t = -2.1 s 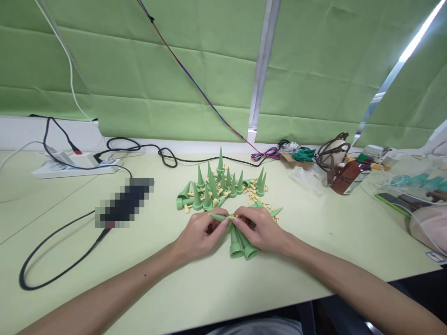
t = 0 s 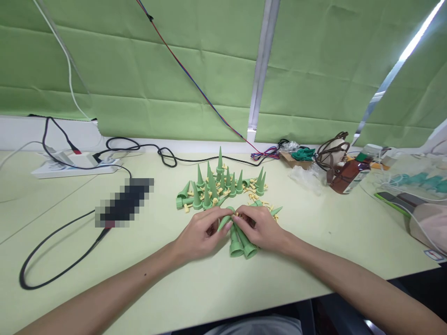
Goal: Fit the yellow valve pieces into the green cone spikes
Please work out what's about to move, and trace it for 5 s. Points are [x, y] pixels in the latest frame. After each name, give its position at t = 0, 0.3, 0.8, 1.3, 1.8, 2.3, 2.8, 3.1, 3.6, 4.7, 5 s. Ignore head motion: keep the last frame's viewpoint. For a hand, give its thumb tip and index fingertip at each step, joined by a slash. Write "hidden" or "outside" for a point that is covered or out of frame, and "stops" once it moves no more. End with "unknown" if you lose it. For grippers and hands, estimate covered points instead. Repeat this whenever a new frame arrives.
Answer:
green cone spike: [224, 221] [225, 221] [225, 224] [227, 224] [228, 226] [227, 226] [229, 209] [229, 208] [229, 210] stops
left hand: [228, 224]/[235, 214] [229, 224]/[235, 212] [224, 223]/[237, 210] [222, 218]/[236, 209] [225, 220]/[236, 210] [224, 220]/[236, 211] [223, 220]/[223, 205] [224, 219]/[223, 199] [224, 219]/[229, 203] [227, 219]/[229, 210] [225, 220]/[229, 212]
right hand: [236, 218]/[241, 227] [236, 216]/[242, 225] [237, 212]/[238, 219] [237, 212]/[237, 219] [237, 211]/[237, 218] [237, 212]/[237, 218] [238, 212]/[235, 218] [240, 211]/[236, 218] [240, 210]/[240, 221] stops

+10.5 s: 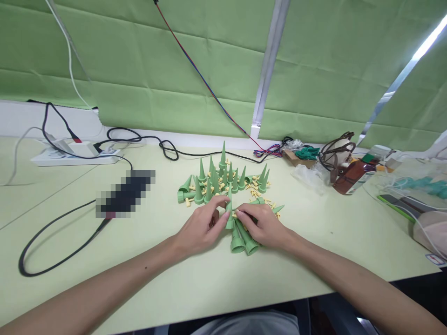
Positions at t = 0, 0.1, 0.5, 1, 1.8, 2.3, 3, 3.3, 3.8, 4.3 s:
left hand: [227, 216]/[229, 205] [227, 215]/[229, 205] [227, 217]/[228, 205] [228, 217]/[235, 211] [224, 216]/[228, 209] [228, 214]/[226, 223] [221, 214]/[234, 207] [223, 207]/[223, 216] [232, 220]/[234, 216] [225, 217]/[238, 211]
right hand: [238, 213]/[244, 225] [238, 213]/[244, 224] [238, 213]/[242, 224] [240, 211]/[245, 222] [244, 205]/[244, 215] [243, 207]/[241, 217] [242, 209]/[241, 220] [245, 206]/[242, 216] [242, 208]/[238, 215] [241, 210]/[239, 216]

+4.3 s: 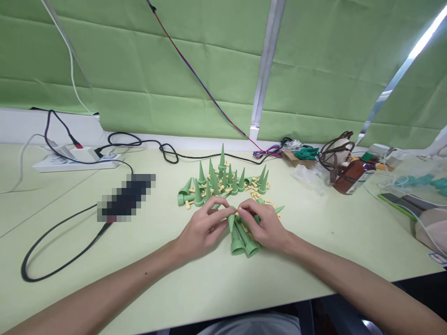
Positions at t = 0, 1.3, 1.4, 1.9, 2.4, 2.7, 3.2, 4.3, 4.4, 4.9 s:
right hand: [241, 211]/[239, 218] [244, 210]/[242, 218] [244, 211]/[242, 219] [243, 214]/[243, 224] [241, 217]/[243, 226] [241, 217]/[242, 226] [241, 215]/[242, 224] [240, 211]/[239, 220] [239, 212]/[238, 220] [239, 215]/[241, 224]

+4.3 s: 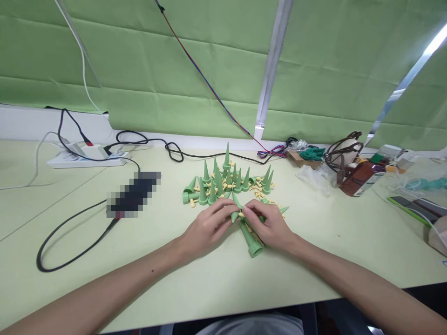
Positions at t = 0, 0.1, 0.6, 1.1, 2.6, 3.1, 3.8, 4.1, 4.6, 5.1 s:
green cone spike: [234, 216] [233, 214] [234, 215] [233, 214] [231, 222] [231, 223] [229, 218] [228, 217] [224, 208] [222, 209]
yellow valve piece: [241, 214] [239, 212] [240, 213] [239, 214] [236, 224] [236, 225] [235, 224] [236, 223] [233, 216] [233, 216]
left hand: [230, 218]/[241, 212] [230, 217]/[240, 211] [233, 219]/[240, 217] [235, 218]/[238, 220] [236, 211]/[230, 229] [236, 211]/[231, 229] [234, 212]/[227, 224] [233, 215]/[232, 217] [230, 209]/[229, 209] [230, 226]/[239, 223]
right hand: [245, 210]/[243, 219] [244, 211]/[242, 219] [243, 214]/[246, 223] [243, 216]/[245, 225] [231, 232]/[248, 235] [232, 232]/[247, 234] [238, 219]/[246, 228] [252, 197]/[252, 204] [263, 190]/[255, 188] [266, 198]/[252, 189]

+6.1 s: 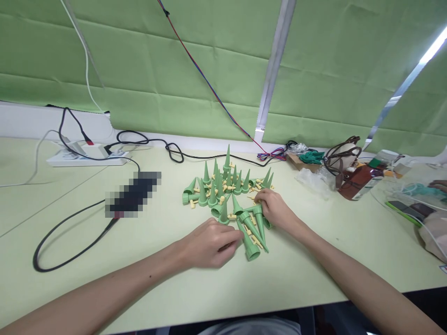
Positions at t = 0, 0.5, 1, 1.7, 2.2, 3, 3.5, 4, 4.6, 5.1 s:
small yellow valve pin: [253, 198] [252, 198] [253, 199] [238, 211] [238, 211] [239, 212] [239, 214] [241, 210] [245, 206] [245, 205]
left hand: [233, 240]/[237, 249] [233, 240]/[238, 248] [233, 238]/[240, 246] [238, 225]/[234, 229] [235, 223]/[232, 229] [229, 216]/[234, 216] [228, 215]/[232, 217] [224, 209]/[224, 207] [234, 217]/[227, 220] [235, 219]/[237, 221]
right hand: [265, 202]/[254, 204] [264, 201]/[254, 202] [265, 198]/[254, 199] [250, 216]/[237, 217] [249, 218]/[233, 220] [244, 215]/[235, 211] [242, 216]/[235, 216] [245, 212]/[239, 212] [248, 208]/[242, 206] [248, 208]/[243, 206]

